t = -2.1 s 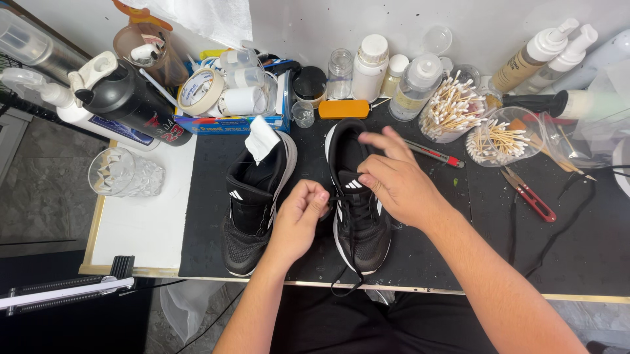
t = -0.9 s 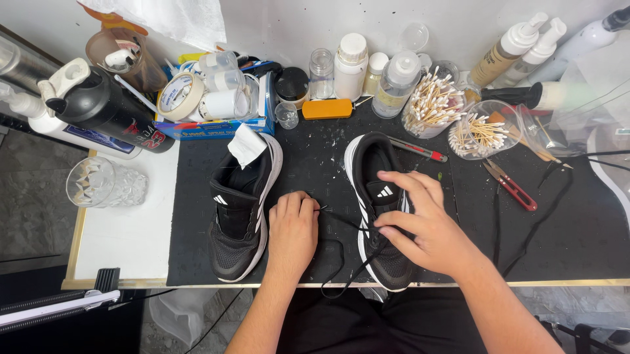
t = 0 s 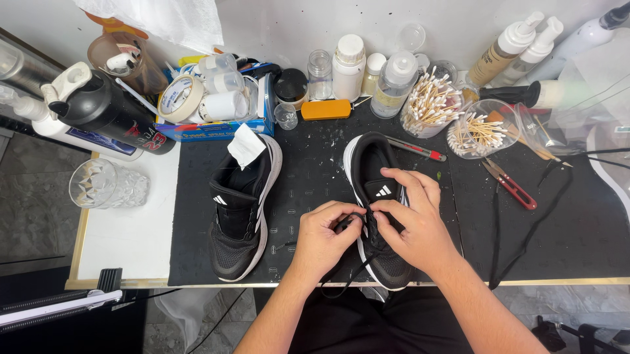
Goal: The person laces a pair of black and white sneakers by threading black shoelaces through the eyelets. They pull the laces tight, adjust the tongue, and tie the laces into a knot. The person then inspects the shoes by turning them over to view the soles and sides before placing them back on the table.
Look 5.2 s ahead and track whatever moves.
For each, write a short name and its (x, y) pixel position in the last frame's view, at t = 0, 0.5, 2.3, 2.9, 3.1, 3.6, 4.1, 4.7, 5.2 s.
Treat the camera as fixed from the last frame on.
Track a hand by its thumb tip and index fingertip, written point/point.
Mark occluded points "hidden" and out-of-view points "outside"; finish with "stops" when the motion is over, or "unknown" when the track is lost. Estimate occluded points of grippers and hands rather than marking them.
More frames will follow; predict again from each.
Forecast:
black shoelace: (354, 222) (355, 224) (393, 208) (401, 202) (401, 200) (402, 198) (391, 211) stops
left hand: (358, 221)/(363, 210) (359, 219)/(365, 210) (354, 203)/(365, 193) (398, 190)/(400, 179) (395, 185)/(395, 176) (392, 184)/(391, 178) (391, 184)/(392, 178) (375, 215)/(398, 175) (361, 214)/(398, 170)
right hand: (379, 217)/(375, 209) (379, 217)/(375, 208) (557, 180)/(564, 174) (402, 202)/(408, 201) (403, 198)/(409, 197) (407, 194)/(415, 193) (401, 176)/(409, 174) stops

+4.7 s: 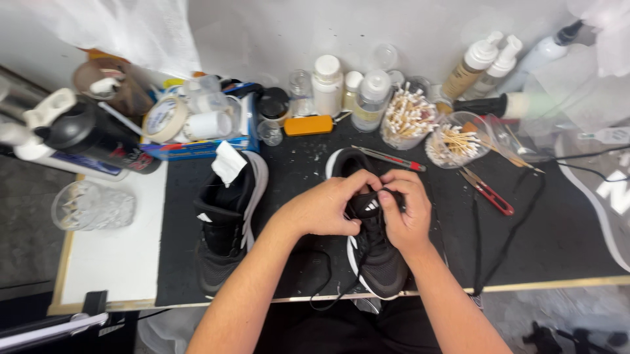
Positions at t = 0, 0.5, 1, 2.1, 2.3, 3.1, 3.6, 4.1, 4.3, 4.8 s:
black shoelace: (372, 226) (370, 223) (362, 229) (346, 242) (347, 247) (349, 235) (348, 235) (351, 234) (355, 231) (361, 228)
left hand: (358, 227)/(378, 187) (345, 226)/(378, 183) (288, 239)/(294, 215) (320, 235)/(315, 225) (325, 234)/(322, 216) (325, 213)/(322, 208) (338, 227)/(328, 215) (345, 230)/(337, 222) (343, 229)/(335, 221) (346, 223)/(342, 214)
right hand: (382, 191)/(388, 187) (386, 189)/(390, 186) (401, 184)/(407, 169) (354, 201)/(358, 191) (354, 202)/(360, 188) (355, 206)/(362, 198) (357, 212)/(348, 197) (357, 208)/(351, 194) stops

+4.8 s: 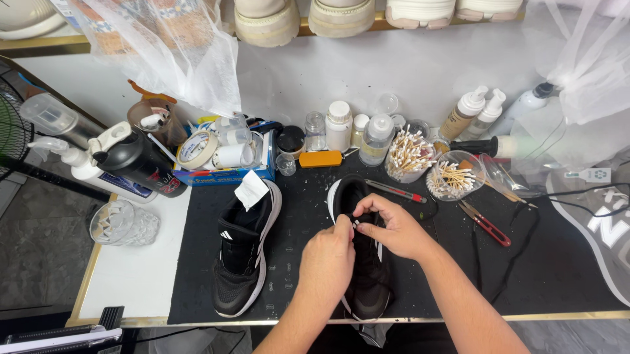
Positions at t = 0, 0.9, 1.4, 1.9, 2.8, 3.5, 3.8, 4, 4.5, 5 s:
black and white sneaker: (362, 250) (356, 246) (355, 242) (358, 241) (352, 240) (352, 239) (355, 238) (353, 236) (358, 238) (359, 239)
black shoelace: (361, 250) (356, 258) (356, 253) (361, 253) (354, 256) (370, 235) (389, 225) (385, 231) (377, 235) (363, 244)
left hand: (348, 244)/(345, 234) (346, 249)/(366, 182) (349, 247)/(373, 198) (357, 236)/(374, 201) (350, 286)/(329, 294) (347, 218)/(341, 210) (356, 211)/(356, 201) (355, 211)/(354, 209) (355, 218)/(357, 207) (347, 242)/(355, 209)
right hand: (359, 230)/(357, 217) (364, 250)/(362, 227) (361, 248)/(362, 238) (389, 231)/(391, 228) (368, 236)/(372, 233) (398, 220)/(401, 222) (496, 204)/(490, 198) (566, 215)/(557, 202) (424, 230)/(420, 215) (367, 236)/(369, 231)

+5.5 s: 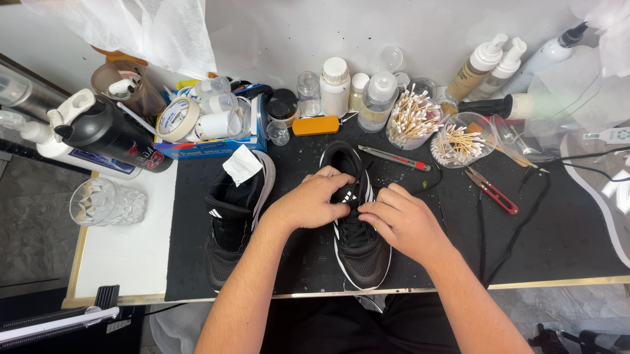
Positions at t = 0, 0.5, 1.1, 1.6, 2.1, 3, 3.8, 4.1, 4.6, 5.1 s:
black shoelace: (359, 218) (360, 218) (357, 218) (362, 217) (363, 215) (365, 208) (360, 214) (380, 208) (373, 214) (370, 205)
left hand: (345, 211)/(353, 181) (348, 205)/(353, 180) (349, 204)/(353, 180) (350, 211)/(356, 183) (352, 216)/(357, 180) (356, 197)/(359, 181) (279, 186)/(265, 171) (386, 225)/(377, 210) (364, 219)/(363, 204) (353, 209)/(354, 195)
right hand: (363, 220)/(364, 209) (363, 211)/(366, 211) (361, 217)/(364, 211) (366, 206)/(373, 212) (367, 200)/(370, 212) (387, 201)/(387, 194) (424, 184)/(426, 174) (407, 193)/(411, 181) (378, 222)/(383, 207) (379, 209)/(378, 199)

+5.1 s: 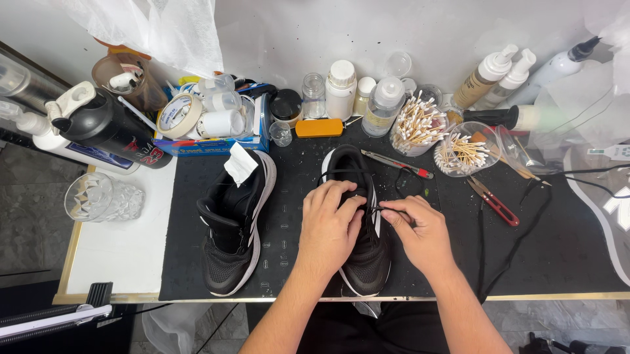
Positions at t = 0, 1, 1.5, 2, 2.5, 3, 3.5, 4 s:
black shoelace: (374, 209) (371, 211) (371, 213) (362, 215) (341, 203) (354, 218) stops
left hand: (359, 214)/(361, 200) (365, 216)/(364, 205) (366, 216)/(365, 205) (362, 211)/(359, 207) (179, 155)/(190, 152) (294, 177)/(285, 168) (356, 202)/(347, 195) (356, 186)/(341, 187)
right hand: (384, 215)/(384, 204) (379, 217)/(377, 207) (380, 218)/(380, 212) (374, 210)/(364, 194) (376, 202)/(369, 197) (377, 205)/(367, 193) (369, 206)/(366, 200) (369, 202)/(366, 199)

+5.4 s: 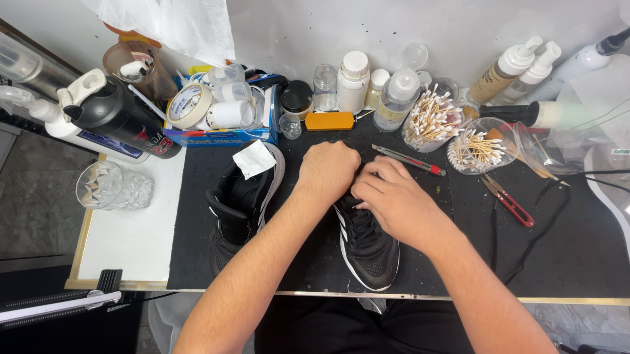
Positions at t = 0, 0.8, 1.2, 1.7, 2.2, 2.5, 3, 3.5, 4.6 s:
black and white sneaker: (362, 221) (365, 224) (369, 222) (368, 223) (372, 224) (381, 226) (387, 193) (386, 191) (373, 199)
black shoelace: (362, 224) (372, 224) (372, 224) (373, 223) (385, 225) (396, 172) (396, 172) (396, 172) hidden
left hand: (347, 168)/(344, 169) (357, 241)/(335, 199) (333, 209)/(341, 194) (346, 195)/(348, 188) (353, 199)/(347, 192) (348, 225)/(333, 170) (329, 210)/(310, 173) (345, 228)/(305, 175) (314, 215)/(306, 180)
right hand: (363, 209)/(357, 195) (380, 218)/(360, 194) (377, 222)/(369, 208) (376, 216)/(370, 202) (386, 225)/(377, 195) (409, 281)/(416, 219) (464, 207)/(459, 179) (461, 203)/(456, 171) (451, 193)/(451, 172)

